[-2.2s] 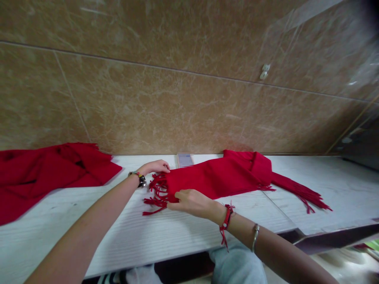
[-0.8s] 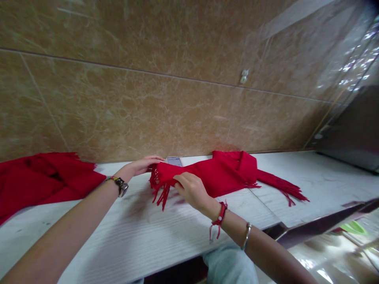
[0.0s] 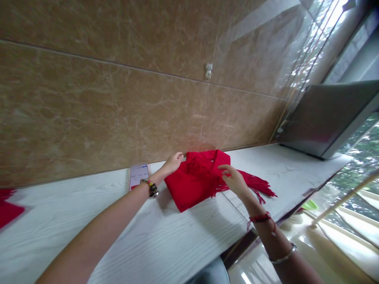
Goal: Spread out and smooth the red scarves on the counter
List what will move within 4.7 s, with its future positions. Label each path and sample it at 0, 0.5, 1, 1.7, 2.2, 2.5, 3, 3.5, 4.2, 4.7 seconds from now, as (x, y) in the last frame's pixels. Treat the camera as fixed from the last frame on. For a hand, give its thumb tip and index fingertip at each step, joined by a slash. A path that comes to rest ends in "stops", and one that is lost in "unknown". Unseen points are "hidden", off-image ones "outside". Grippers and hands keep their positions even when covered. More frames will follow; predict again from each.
red fringed scarf: (192, 183) (190, 185) (189, 187) (123, 245) (76, 254) (74, 255) (70, 263) (68, 261) (77, 258) (76, 259)
left hand: (182, 157)/(184, 156) (186, 181)/(184, 172) (189, 180)/(184, 170) (122, 228)/(123, 207) (71, 244)/(79, 212) (63, 259)/(81, 214) (105, 224)/(111, 197) (107, 222)/(112, 199) (103, 228)/(110, 202) (104, 228)/(109, 202)
right hand: (224, 175)/(218, 168) (195, 180)/(191, 172) (195, 183)/(191, 177) (129, 229)/(135, 207) (95, 223)/(74, 206) (127, 212)/(112, 219) (113, 234)/(99, 241) (130, 248)/(97, 271) (128, 232)/(123, 236) (130, 218)/(119, 213)

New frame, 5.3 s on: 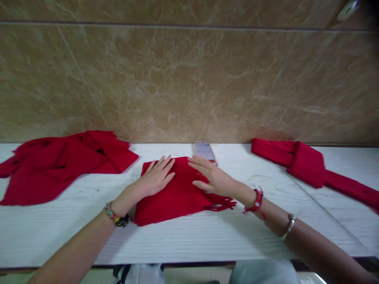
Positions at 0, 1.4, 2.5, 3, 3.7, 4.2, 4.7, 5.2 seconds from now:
red fringed scarf: (174, 192) (174, 191) (181, 191) (181, 191) (183, 192) (182, 193) stops
left hand: (173, 173)/(174, 161) (169, 178)/(174, 167) (194, 173)/(197, 172) (187, 174)/(190, 176) (184, 176)/(185, 177) (185, 178)/(188, 180) (186, 177)/(189, 180) (190, 178)/(197, 172)

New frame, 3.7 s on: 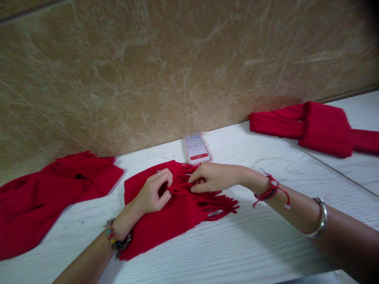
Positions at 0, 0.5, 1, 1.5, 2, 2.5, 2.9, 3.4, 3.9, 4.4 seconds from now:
red fringed scarf: (167, 211) (168, 211) (166, 211) (166, 212) (164, 210) (162, 210) (152, 223) (152, 222) (151, 217) (153, 214)
left hand: (168, 188)/(167, 192) (169, 191)/(172, 194) (170, 190)/(172, 193) (176, 189)/(183, 180) (170, 172)/(171, 162) (176, 181)/(169, 163) (168, 202)/(164, 174) (163, 202)/(156, 175) (131, 178)/(139, 170) (132, 186)/(137, 182)
right hand: (194, 189)/(199, 196) (189, 185)/(183, 184) (210, 169)/(209, 172) (212, 176)/(215, 178) (211, 188)/(205, 193) (181, 177)/(170, 167) (212, 178)/(209, 184) (197, 192)/(193, 199) (168, 179)/(166, 171) (165, 182)/(163, 176)

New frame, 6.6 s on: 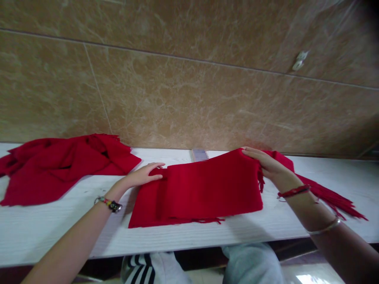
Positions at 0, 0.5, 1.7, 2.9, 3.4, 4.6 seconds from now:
red fringed scarf: (192, 191) (171, 199) (165, 188) (164, 186) (175, 183) (175, 185)
right hand: (240, 152)/(240, 152) (243, 167)/(242, 168) (250, 198)/(243, 198) (260, 186)/(250, 182) (249, 197)/(242, 196) (257, 204)/(261, 210)

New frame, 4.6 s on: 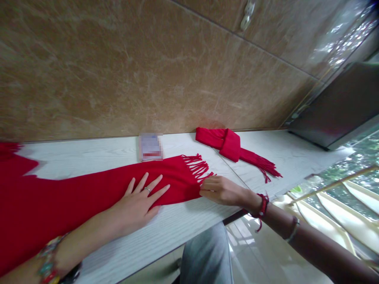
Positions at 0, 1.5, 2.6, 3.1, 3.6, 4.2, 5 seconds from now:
red fringed scarf: (86, 202) (0, 230) outside outside (69, 208) (79, 198) (85, 200)
left hand: (158, 206)/(169, 188) (98, 210)/(128, 197) (23, 145)/(54, 148) outside/(37, 169) unknown
right hand: (203, 194)/(208, 199) (200, 177)/(198, 179) (190, 128)/(190, 132) (196, 137)/(190, 137) (213, 177)/(204, 177) (211, 164)/(204, 165) (221, 180)/(211, 183)

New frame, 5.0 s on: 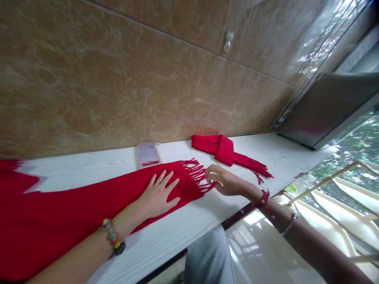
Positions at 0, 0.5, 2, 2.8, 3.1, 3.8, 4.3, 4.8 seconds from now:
red fringed scarf: (89, 211) (84, 213) (76, 215) (73, 219) (70, 219) (67, 219) (76, 213) (88, 210)
left hand: (179, 199)/(179, 180) (179, 209)/(177, 180) (176, 202)/(181, 203) (174, 194)/(178, 195) (167, 189)/(174, 190) (167, 189)/(175, 188) (190, 212)/(195, 206) (192, 198)/(193, 180)
right hand: (218, 183)/(209, 187) (212, 184)/(208, 188) (200, 190)/(200, 194) (200, 195)/(202, 198) (199, 186)/(198, 189) (195, 177)/(199, 180) (202, 207)/(204, 208) (205, 202)/(204, 204)

